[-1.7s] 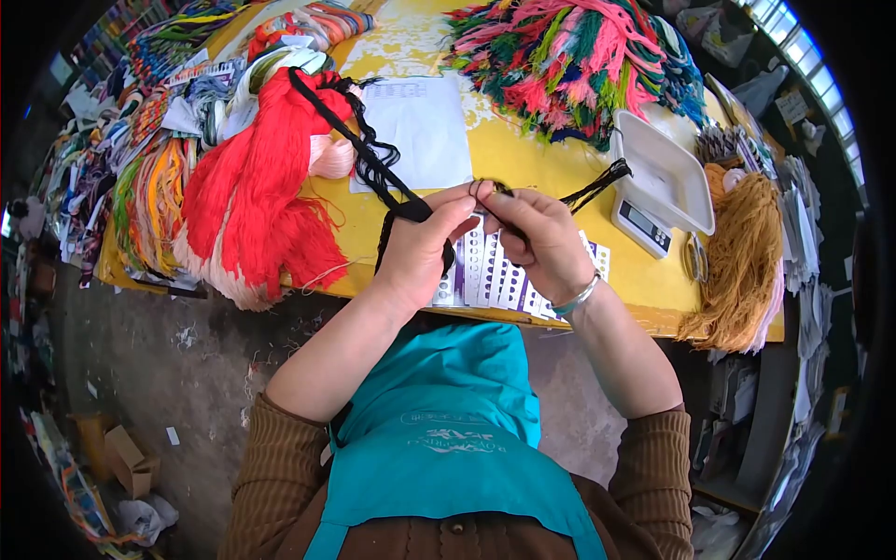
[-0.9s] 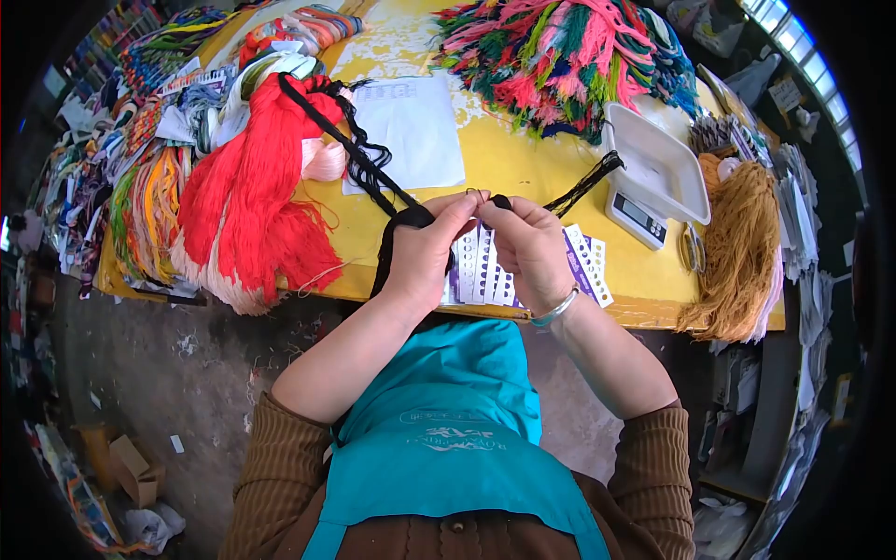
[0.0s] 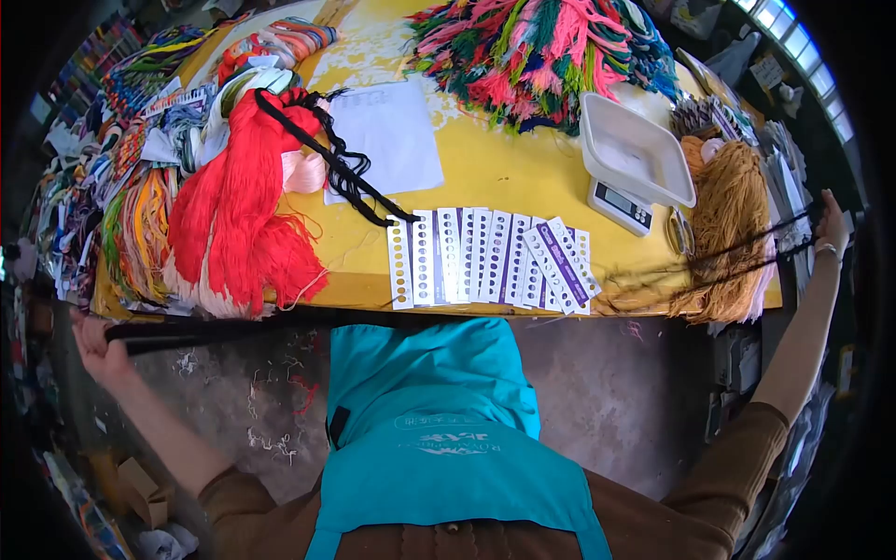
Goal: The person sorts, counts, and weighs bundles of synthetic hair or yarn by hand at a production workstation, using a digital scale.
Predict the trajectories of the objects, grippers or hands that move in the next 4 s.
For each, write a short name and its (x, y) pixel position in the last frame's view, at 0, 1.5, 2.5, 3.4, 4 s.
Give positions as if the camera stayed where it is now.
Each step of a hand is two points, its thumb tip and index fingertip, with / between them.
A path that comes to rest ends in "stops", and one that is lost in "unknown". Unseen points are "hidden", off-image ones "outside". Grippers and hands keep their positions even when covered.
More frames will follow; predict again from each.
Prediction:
thick black thread bundle: (147, 333) (384, 212) (393, 210) (409, 200) (371, 200)
thin black thread bundle: (749, 252) (554, 245) (554, 251) (559, 251) (546, 249)
left hand: (73, 324)/(73, 315) (433, 201)/(436, 215) (431, 205)/(435, 216) (444, 215)/(451, 216) (412, 212)/(416, 215)
right hand: (826, 185)/(825, 192) (438, 223)/(444, 215) (455, 213)/(457, 211) (456, 211)/(457, 206) (449, 217)/(451, 217)

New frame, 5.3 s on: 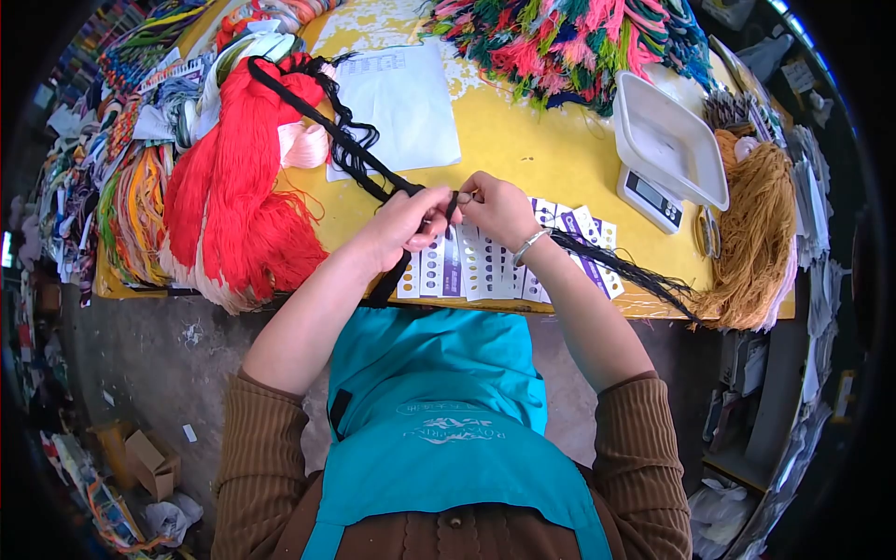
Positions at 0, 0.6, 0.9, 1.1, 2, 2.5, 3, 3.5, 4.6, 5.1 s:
thick black thread bundle: (392, 273) (390, 273) (400, 184) (398, 183) (394, 268) (279, 273) (337, 197) (316, 193) (428, 178) (427, 180)
thin black thread bundle: (574, 245) (572, 245) (570, 243) (569, 242) (447, 198) (339, 220) (394, 211) (374, 205) (327, 209) (324, 207)
left hand: (444, 188)/(450, 220) (432, 177)/(434, 216) (444, 193)/(440, 209) (437, 195)/(439, 207) (409, 185)/(417, 190) (238, 210)/(247, 215) (373, 217)/(359, 215) (339, 203)/(333, 197) (450, 202)/(451, 193) (449, 201)/(446, 195)
right hand: (456, 199)/(470, 197) (467, 193)/(467, 197) (466, 190)/(470, 198) (459, 197)/(469, 198) (458, 183)/(468, 196) (451, 194)/(466, 198) (463, 210)/(465, 203) (463, 213)/(466, 200) (456, 217)/(469, 175) (456, 218)/(468, 178)

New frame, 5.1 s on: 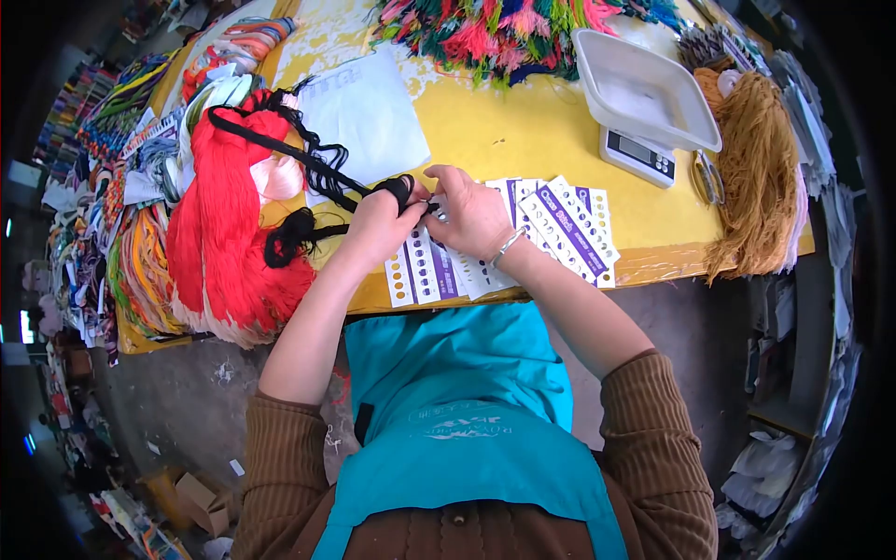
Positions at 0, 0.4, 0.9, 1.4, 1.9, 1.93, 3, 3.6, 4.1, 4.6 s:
thick black thread bundle: (395, 188) (392, 190) (288, 251) (194, 215) (147, 265) (140, 268) (180, 434) (227, 374) (245, 330) (271, 326)
thin black thread bundle: (311, 232) (308, 233) (347, 208) (315, 156) stops
left hand: (420, 203)/(418, 198) (422, 214)/(418, 196) (303, 204)/(314, 179) (130, 95)/(137, 97) (103, 204)/(96, 196) (93, 210)/(92, 202) (164, 433)/(161, 422) (242, 398)/(247, 375) (232, 330)/(274, 290) (248, 320)/(292, 286)
right hand: (432, 218)/(435, 176) (430, 220)/(435, 174) (432, 219)/(435, 180) (431, 217)/(432, 181) (427, 218)/(427, 184) (427, 218)/(427, 184) (386, 239)/(378, 214) (235, 360)/(230, 353) (268, 349)/(268, 337) (285, 328)/(285, 322)

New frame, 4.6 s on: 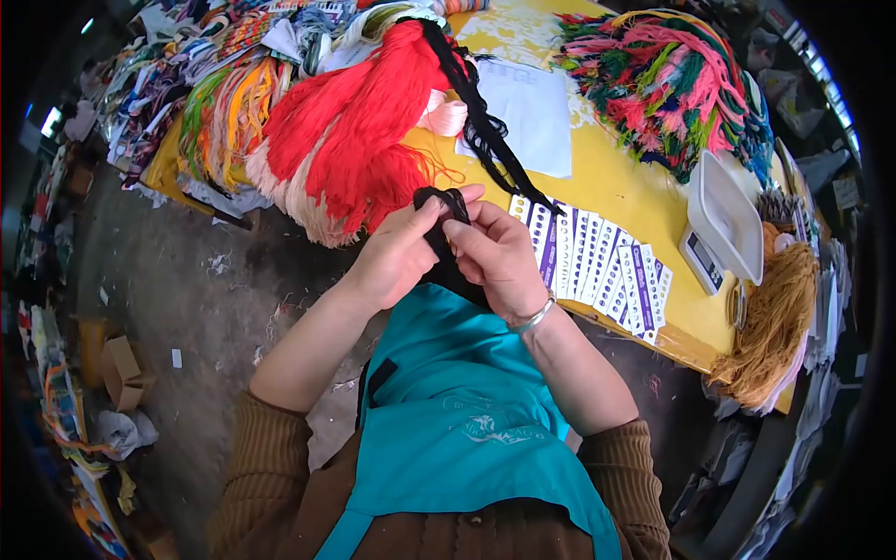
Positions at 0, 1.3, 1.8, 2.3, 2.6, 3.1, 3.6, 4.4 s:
thick black thread bundle: (437, 217) (251, 289) (262, 302) (274, 315) (282, 323) (312, 321) (339, 319) (410, 185)
thin black thread bundle: hidden (598, 97) (687, 163) (728, 204) (742, 220) (738, 230) (738, 230) (711, 172)
left hand: (429, 196)/(475, 197) (190, 303)/(192, 311) unknown
right hand: (456, 225)/(452, 221) (708, 46)/(702, 49) unknown

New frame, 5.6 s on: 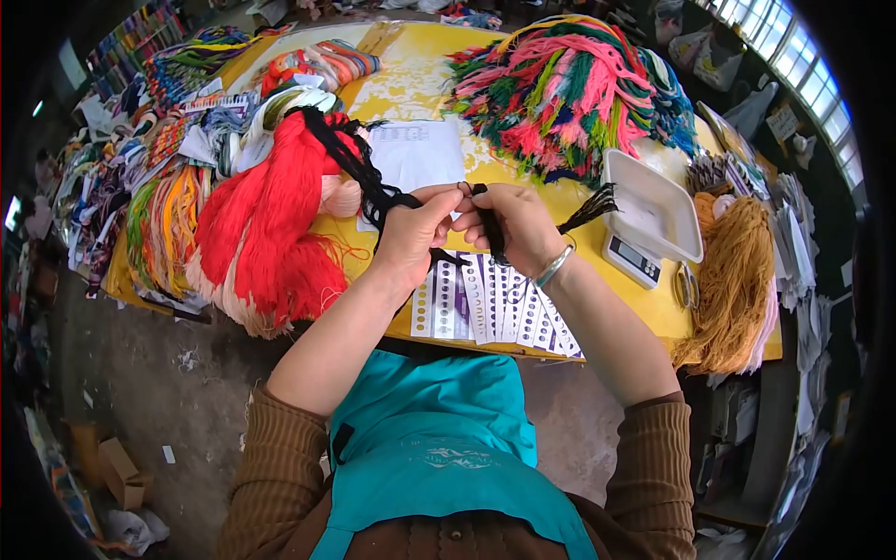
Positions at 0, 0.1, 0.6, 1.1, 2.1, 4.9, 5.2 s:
thick black thread bundle: (406, 203) (408, 202) (419, 205) (431, 242) (137, 381) hidden (254, 426)
thin black thread bundle: (493, 224) (494, 224) (499, 223) (529, 214) (695, 120) hidden (647, 206)
left hand: (455, 194)/(464, 194) (457, 193)/(464, 196) (460, 189)/(464, 192) (423, 167)/(431, 178) (52, 375)/(49, 364) unknown
right hand: (481, 196)/(467, 208) (479, 198)/(468, 210) (499, 197)/(485, 205) (565, 150)/(560, 160) unknown

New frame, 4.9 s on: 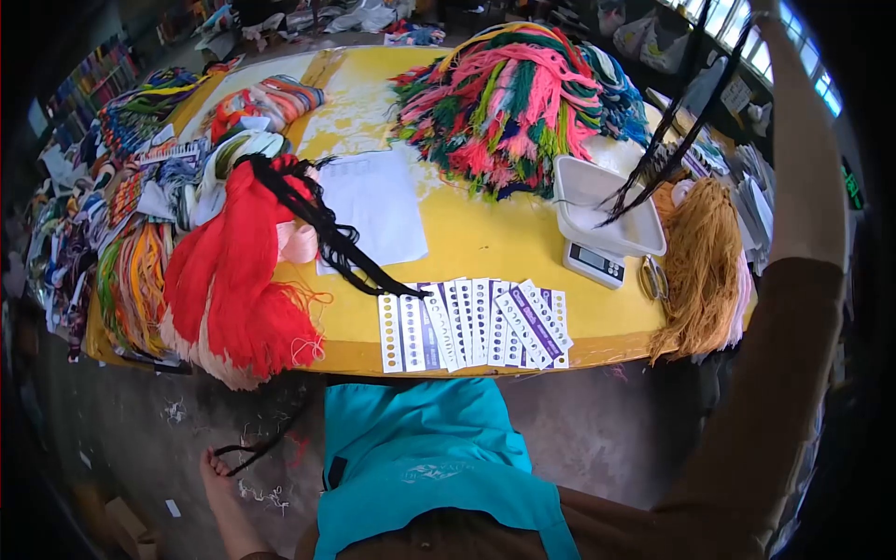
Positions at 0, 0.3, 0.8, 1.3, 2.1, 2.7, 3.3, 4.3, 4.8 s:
thick black thread bundle: hidden (250, 473) (279, 438) (289, 424) (308, 415) (416, 256) (412, 259) (287, 345) hidden
thin black thread bundle: hidden (602, 210) (603, 219) (603, 219) (592, 213) (489, 270) (486, 271) (640, 165) hidden

